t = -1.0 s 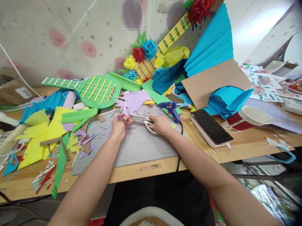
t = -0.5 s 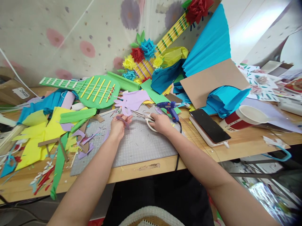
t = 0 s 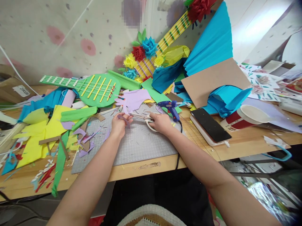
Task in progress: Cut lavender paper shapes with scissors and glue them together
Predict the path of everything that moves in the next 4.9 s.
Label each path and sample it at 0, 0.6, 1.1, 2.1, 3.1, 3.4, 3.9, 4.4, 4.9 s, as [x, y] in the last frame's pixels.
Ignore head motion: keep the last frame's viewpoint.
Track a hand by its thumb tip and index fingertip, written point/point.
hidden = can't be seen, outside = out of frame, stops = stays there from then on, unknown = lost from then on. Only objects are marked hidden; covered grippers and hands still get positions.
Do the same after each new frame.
white-handled scissors: [145, 117] [145, 117] [145, 117] [142, 111] [149, 109] [147, 110] [153, 107] [149, 111] [150, 110]
curved lavender paper cutout: [125, 116] [125, 116] [125, 116] [126, 116] [136, 116] [138, 118] [136, 115] [141, 120] [139, 120]
curved lavender paper cutout: hidden hidden hidden hidden [143, 118] [144, 120] [144, 114] [147, 123] [148, 122]
left hand: [128, 115]/[125, 114] [128, 115]/[125, 114] [128, 115]/[125, 114] [128, 112]/[128, 113] [129, 115]/[130, 113] [124, 112]/[124, 112] [133, 116]/[128, 113] [141, 119]/[138, 116] [139, 118]/[137, 117]
right hand: [149, 122]/[151, 118] [149, 122]/[151, 120] [148, 122]/[151, 120] [135, 123]/[138, 117] [145, 121]/[147, 115] [145, 122]/[147, 117] [147, 118]/[151, 112] [148, 122]/[151, 118] [148, 122]/[150, 116]

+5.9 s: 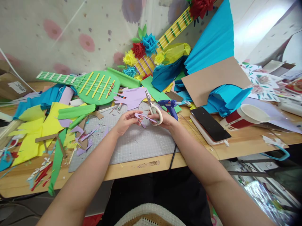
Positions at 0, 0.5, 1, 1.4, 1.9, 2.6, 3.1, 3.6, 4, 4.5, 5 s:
white-handled scissors: [152, 108] [150, 115] [148, 120] [148, 120] [147, 120] [147, 119] stops
curved lavender paper cutout: [139, 117] [128, 112] [126, 116] [125, 115] [124, 116] [124, 116] [125, 114] stops
left hand: [140, 119]/[143, 113] [132, 115]/[128, 116] [130, 119]/[126, 117] [129, 119]/[126, 117] [129, 119]/[125, 117] [128, 120]/[125, 117] [128, 118]/[127, 116] stops
right hand: [148, 117]/[149, 115] [150, 124]/[156, 119] [149, 130]/[155, 125] [148, 128]/[155, 124] [148, 128]/[155, 125] [148, 127]/[154, 123] [148, 127]/[155, 122] stops

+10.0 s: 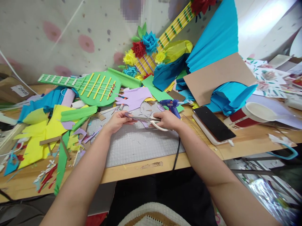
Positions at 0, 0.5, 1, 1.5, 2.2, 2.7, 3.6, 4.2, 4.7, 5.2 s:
white-handled scissors: [149, 119] [149, 118] [149, 120] [149, 119] [152, 110] [151, 112] [160, 110] stops
curved lavender paper cutout: [129, 116] [128, 115] [129, 115] [128, 115] [128, 123] [128, 117] [125, 112] [135, 113] [139, 114] [137, 111]
curved lavender paper cutout: [142, 122] [142, 122] [142, 122] [142, 122] [142, 122] [142, 122] [137, 120] [139, 113] [140, 115] [142, 114]
left hand: [133, 119]/[131, 117] [133, 118]/[131, 117] [134, 120]/[131, 118] [134, 120]/[132, 118] [133, 114]/[131, 120] [127, 107]/[133, 116] [129, 113]/[128, 109] [139, 117]/[139, 112] [141, 117]/[141, 110] [137, 113]/[136, 109]
right hand: [150, 126]/[158, 124] [150, 123]/[158, 122] [151, 125]/[157, 123] [150, 123]/[158, 122] [155, 116]/[158, 114] [155, 115]/[159, 114] [141, 121]/[142, 119] [140, 113]/[142, 113] [140, 113]/[144, 110] [140, 114]/[138, 113]

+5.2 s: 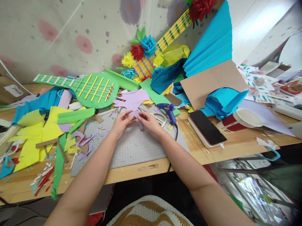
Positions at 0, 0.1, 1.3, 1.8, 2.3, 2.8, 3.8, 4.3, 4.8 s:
white-handled scissors: [157, 116] [157, 116] [157, 116] [157, 116] [157, 116] [157, 116] [150, 116] [140, 119] [138, 122]
curved lavender paper cutout: [134, 115] [135, 116] [135, 120] [137, 118] [137, 119] [137, 118] [129, 118] [125, 118] [125, 118]
curved lavender paper cutout: [139, 120] [139, 120] [141, 122] [140, 120] [141, 120] [140, 119] [133, 119] [129, 120] [129, 120]
left hand: [135, 117]/[134, 112] [135, 118]/[134, 115] [133, 118]/[134, 119] [130, 115]/[130, 117] [129, 116]/[130, 117] [131, 116]/[130, 118] [129, 118]/[127, 116] [125, 118]/[124, 115] [126, 119]/[125, 118]
right hand: [138, 118]/[136, 116] [139, 118]/[136, 116] [138, 118]/[138, 119] [140, 118]/[138, 117] [140, 121]/[139, 119] [141, 121]/[140, 119] [153, 121]/[155, 118] [139, 128]/[143, 118] [136, 133]/[142, 126]

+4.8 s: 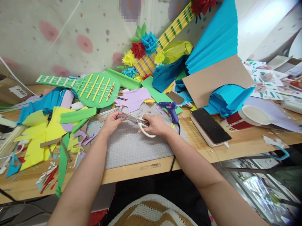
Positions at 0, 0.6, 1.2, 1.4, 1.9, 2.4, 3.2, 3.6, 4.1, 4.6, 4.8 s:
white-handled scissors: [139, 121] [140, 121] [142, 121] [144, 118] [140, 122] [142, 121] [146, 111] [147, 111] [146, 113] [145, 114] [144, 115]
curved lavender paper cutout: [126, 117] [127, 118] [128, 120] [128, 120] [128, 121] [129, 121] [127, 116] [133, 119] [131, 125] [123, 123] [115, 113]
curved lavender paper cutout: [130, 119] [131, 121] [132, 122] [132, 122] [132, 123] [133, 123] [131, 118] [136, 121] [135, 123] [124, 124] [116, 115]
left hand: [127, 118]/[127, 117] [127, 119]/[126, 117] [129, 120]/[127, 119] [129, 120]/[127, 119] [130, 122]/[129, 120] [131, 123]/[129, 121] [126, 116]/[124, 116] [131, 118]/[129, 118] [133, 120]/[133, 122] [129, 119]/[127, 119] [118, 108]/[115, 110]
right hand: [138, 132]/[144, 124] [139, 131]/[145, 124] [142, 127]/[150, 125] [144, 124]/[150, 123] [140, 130]/[147, 125] [142, 127]/[149, 126] [142, 121]/[146, 119] [141, 122]/[146, 117] [144, 123]/[146, 118] unknown

